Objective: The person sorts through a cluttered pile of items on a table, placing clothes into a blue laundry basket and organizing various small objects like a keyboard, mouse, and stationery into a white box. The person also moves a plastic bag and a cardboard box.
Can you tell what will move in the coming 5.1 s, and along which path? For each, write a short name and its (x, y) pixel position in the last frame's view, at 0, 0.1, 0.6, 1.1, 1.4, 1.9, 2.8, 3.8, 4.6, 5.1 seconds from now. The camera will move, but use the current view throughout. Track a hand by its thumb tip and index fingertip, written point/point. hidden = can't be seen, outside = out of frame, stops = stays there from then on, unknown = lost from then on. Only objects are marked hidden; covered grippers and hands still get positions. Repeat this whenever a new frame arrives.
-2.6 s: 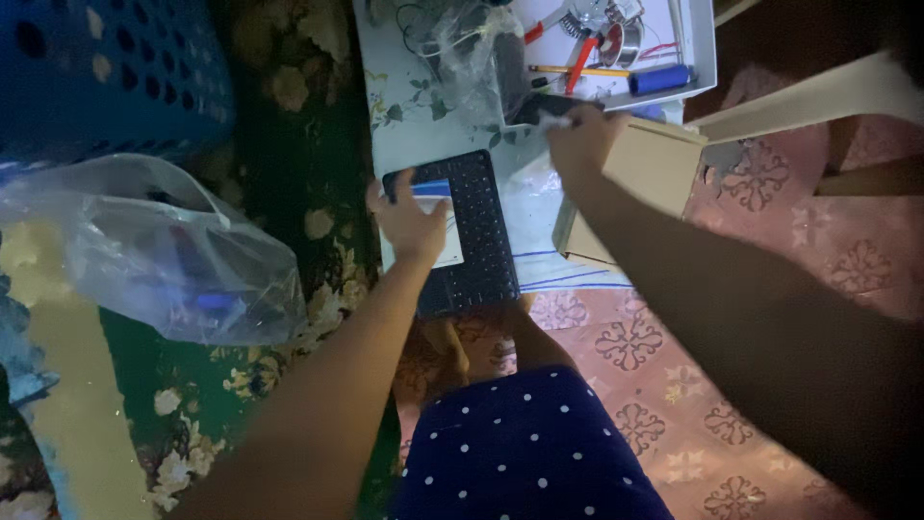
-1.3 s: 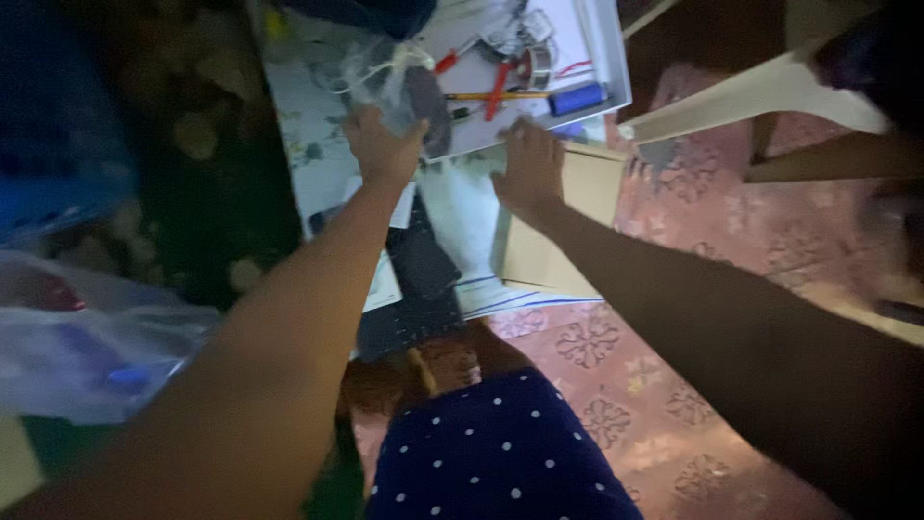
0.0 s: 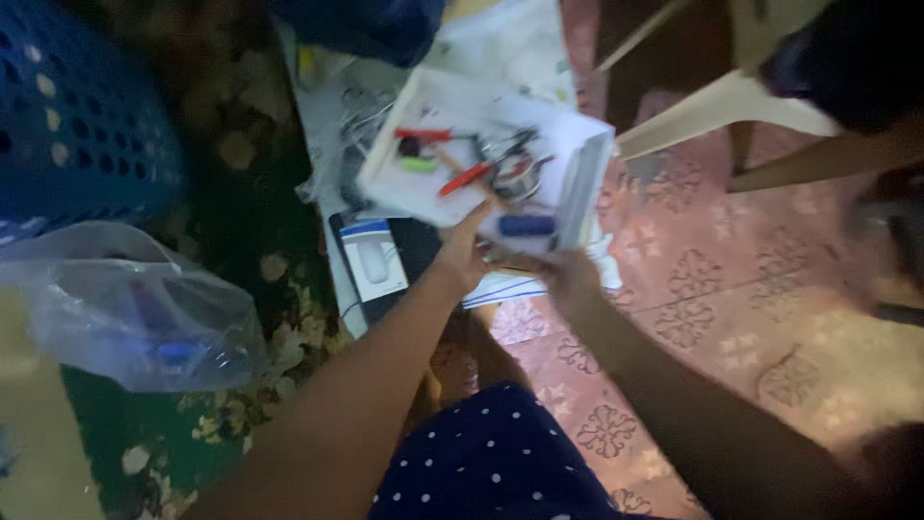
shallow white box: (488, 162) (481, 176) (490, 256) (466, 232) (431, 211) (398, 209) (394, 220) (366, 243) (368, 252) (379, 233)
solder spool with red label: (515, 176) (515, 176) (498, 306) (502, 312) (589, 179) (579, 201) (567, 219) stops
red-handled pliers: (465, 156) (465, 156) (465, 156) (465, 156) (465, 156) (465, 156) (447, 166) (497, 172) (491, 181) (491, 181)
small circuit module with black cable: hidden hidden (483, 266) (483, 266) (483, 266) (483, 266) (483, 266) (483, 266) (419, 293) (518, 212)
left hand: (484, 210)/(478, 210) (471, 222)/(445, 206) (387, 246)/(376, 207) (374, 227)/(388, 198) (340, 229)/(380, 212) (323, 225)/(356, 210) (334, 242)/(368, 229) (313, 263)/(327, 248) (324, 264)/(328, 251) (325, 257)/(340, 246)
right hand: (539, 261)/(536, 250) (528, 277)/(524, 262) (510, 341)/(504, 270) (503, 332)/(509, 292) (621, 172)/(608, 177) (581, 192)/(587, 182) (445, 206)/(452, 168) (480, 215)/(485, 204) (447, 280)/(451, 275) (533, 184)/(530, 200)

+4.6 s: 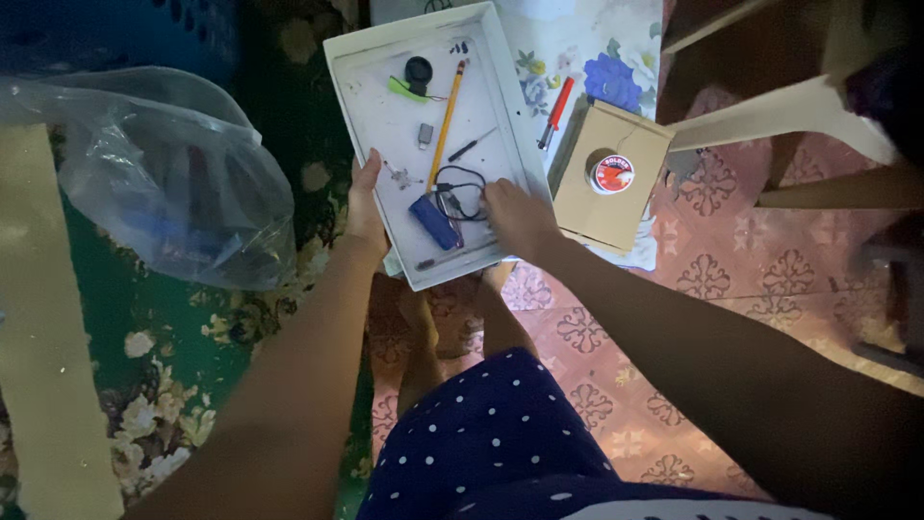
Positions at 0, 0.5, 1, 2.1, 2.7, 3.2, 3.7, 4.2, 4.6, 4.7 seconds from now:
shallow white box: (437, 144) (443, 130) (460, 135) (503, 118) (434, 114) (416, 110) (401, 136) (401, 182) (363, 273) (359, 292)
small circuit module with black cable: (474, 202) (596, 147) (689, 138) (616, 150) stops
blue battery pack: (435, 221) (435, 221) (435, 221) (467, 195) (529, 136) (554, 95) (537, 115) stops
yellow pencil: (446, 127) (446, 127) (446, 127) (446, 127) (446, 127) (446, 127) (446, 127) (403, 64) (262, 129) (254, 151)
pale toothbrush: (459, 253) (459, 253) (459, 253) (459, 253) (459, 253) (459, 253) (442, 129) (434, 73) (320, 115) (311, 125)
small lime-green tool: (407, 91) (407, 91) (407, 91) (407, 91) (407, 91) (407, 91) (407, 91) (407, 91) (360, 142) (359, 157)
small round black cap: (419, 71) (419, 71) (419, 71) (419, 71) (419, 71) (419, 71) (419, 71) (419, 71) (382, 144) (375, 156)
left hand: (375, 150)/(377, 141) (377, 144)/(389, 139) (397, 132)/(405, 126) (439, 128)/(437, 116) (370, 129)/(379, 124) (341, 130)/(352, 130) (329, 150)/(340, 138) (306, 177)/(324, 157) (238, 268)/(278, 236) (224, 293)/(267, 257)
right hand: (486, 204)/(490, 201) (606, 128)/(597, 145) (693, 110)/(689, 117) (472, 211)/(484, 195) (522, 162)/(519, 139) (549, 92)/(559, 86) (450, 154)/(460, 150) (419, 119)/(437, 100) (301, 194)/(305, 126) (304, 210)/(301, 150)

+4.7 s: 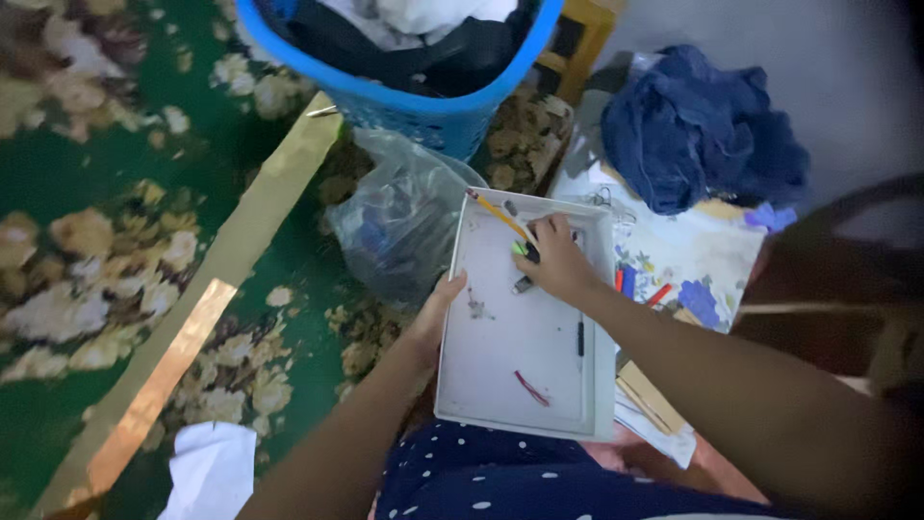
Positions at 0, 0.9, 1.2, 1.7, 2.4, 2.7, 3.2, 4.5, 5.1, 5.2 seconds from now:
shallow white box: (527, 313) (599, 337) (588, 314) (569, 278) (604, 266) (668, 275) (732, 307) (731, 312) (655, 288) (651, 290)
yellow pencil: (500, 215) (521, 261) (626, 221) (700, 243) hidden hidden hidden hidden hidden hidden
pale toothbrush: (520, 218) (579, 288) (643, 274) (709, 261) hidden hidden hidden hidden hidden hidden
small lime-green tool: (520, 248) (568, 295) (610, 279) hidden hidden hidden hidden hidden hidden hidden
small black screwdriver: (580, 338) (580, 338) (580, 338) (580, 338) (663, 270) (720, 271) hidden hidden hidden hidden
left hand: (464, 273)/(477, 270) (522, 315)/(547, 319) (522, 299)/(536, 291) (513, 268)/(522, 269) (552, 261)/(551, 250) (610, 269)/(596, 249) (668, 289)/(651, 261) (639, 304)/(632, 278) (580, 290)/(585, 266) (579, 291)/(586, 266)
right hand: (515, 256)/(531, 227) (593, 327)/(595, 309) (628, 278)/(622, 273) (671, 263)/(671, 264) (660, 281)/(674, 256) (691, 308)/(700, 267) (759, 291)/(761, 271) (636, 315)/(642, 307) (721, 307)/(705, 294) (708, 331)/(696, 314)

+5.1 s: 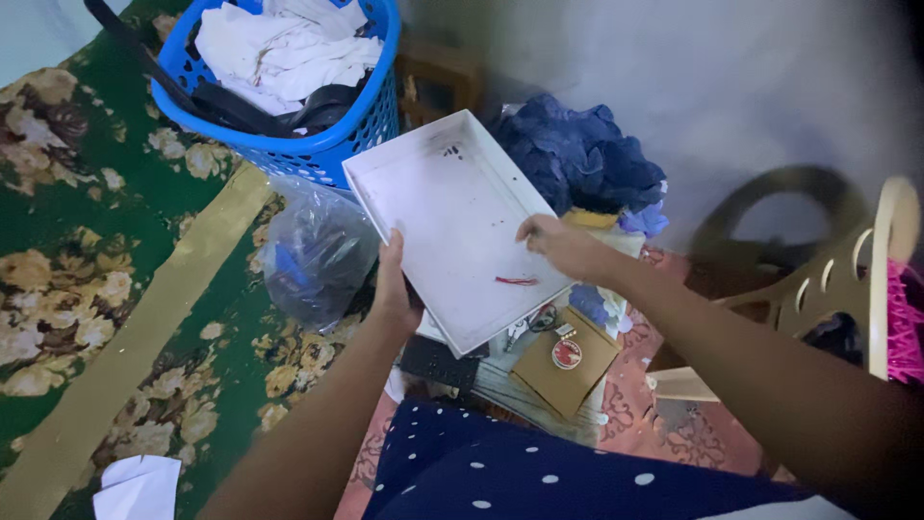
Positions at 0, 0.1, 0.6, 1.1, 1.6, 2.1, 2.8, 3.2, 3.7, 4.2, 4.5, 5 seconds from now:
shallow white box: (462, 231) (459, 233) (473, 250) (438, 261) (427, 263) (438, 262) (537, 238) (503, 251) (540, 276) (555, 283) (527, 262) (523, 248)
short red wire: (515, 280) (515, 280) (534, 290) (551, 299) (594, 284) hidden hidden hidden hidden hidden hidden hidden
left hand: (396, 233)/(414, 225) (395, 233)/(414, 224) (412, 242)/(417, 236) (386, 255)/(384, 253) (375, 260)/(371, 254) (390, 255)/(389, 252) (424, 169)/(419, 179) (503, 239)/(487, 188) (502, 243)/(491, 196) (492, 249)/(482, 198) (463, 258)/(447, 228) (468, 249)/(463, 253)
right hand: (526, 246)/(518, 241) (517, 265)/(513, 257) (510, 297)/(510, 291) (566, 252)/(560, 244) (589, 263)/(589, 268) (590, 258)/(594, 253) (597, 246)/(601, 242) (603, 244)/(578, 246) (620, 266)/(589, 268) (627, 251)/(593, 254) (628, 240)/(594, 243) (524, 332)/(538, 315)

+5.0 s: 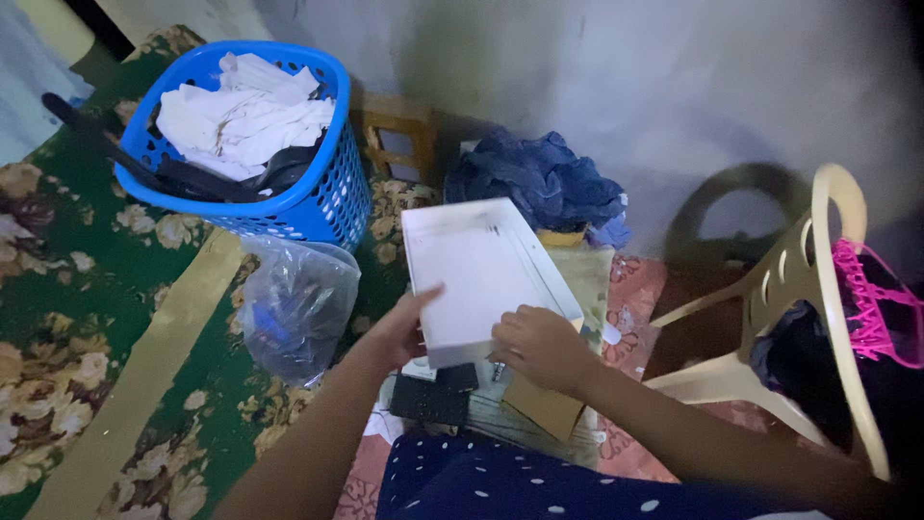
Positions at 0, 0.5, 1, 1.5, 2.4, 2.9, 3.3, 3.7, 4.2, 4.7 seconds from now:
shallow white box: (484, 279) (453, 287) (493, 309) (475, 307) (459, 288) (411, 322) (373, 353) (370, 414) (367, 488) (415, 443)
left hand: (432, 286)/(430, 289) (403, 309)/(403, 298) (416, 284)/(417, 281) (402, 288)/(383, 250) (400, 285)/(421, 295) (385, 337)/(382, 333) (329, 378)/(326, 366) (314, 435)/(335, 432) (305, 501)/(329, 495) (363, 453)/(369, 437)
right hand: (491, 362)/(504, 343) (522, 307)/(556, 279) (535, 281)/(534, 282) (555, 266)/(531, 283) (483, 317)/(501, 300) (476, 384)/(468, 363) (542, 382)/(550, 367) (537, 413)/(541, 403) (516, 514)/(523, 493) (572, 487)/(579, 479)

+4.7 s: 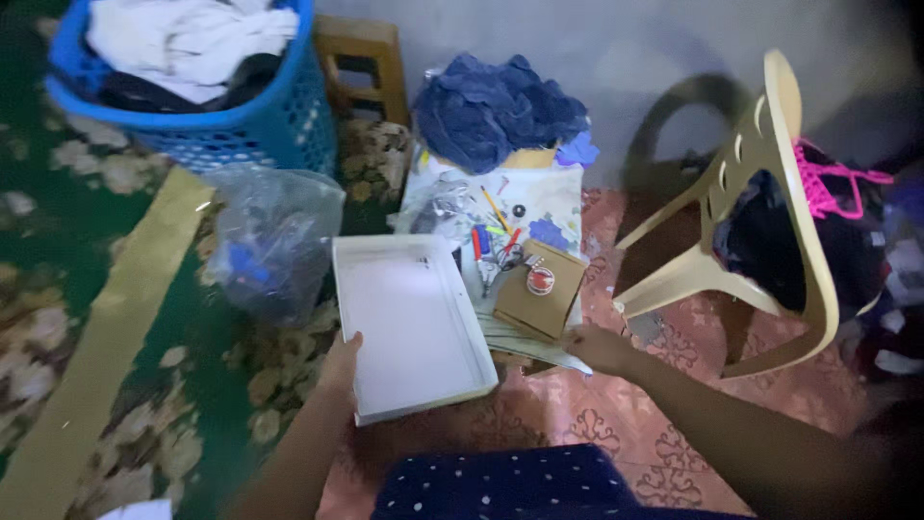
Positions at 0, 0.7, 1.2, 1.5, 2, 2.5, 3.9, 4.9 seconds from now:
shallow white box: (411, 326) (454, 252) (453, 282) (448, 285) (447, 287) (430, 278) (442, 292) (449, 295)
solder spool with red label: (540, 280) (543, 272) (548, 280) (546, 275) (553, 266) (554, 215) (545, 247) (545, 247)
flat brown cardboard box: (540, 289) (540, 289) (540, 289) (540, 289) (540, 289) (540, 289) (541, 293) (562, 281)
left hand: (361, 337)/(365, 328) (417, 259)/(420, 251) (415, 281)/(425, 277) (409, 291)/(419, 289) (408, 296)/(417, 293) (389, 295)/(398, 288) (402, 303)/(413, 299) (412, 301)/(420, 295)
right hand: (564, 350)/(569, 346) (527, 289)/(558, 250) (536, 291)/(554, 264) (538, 288)/(559, 260) (548, 275)/(560, 251) (551, 228)/(560, 212) (552, 280)/(569, 271) (582, 267)/(572, 266)

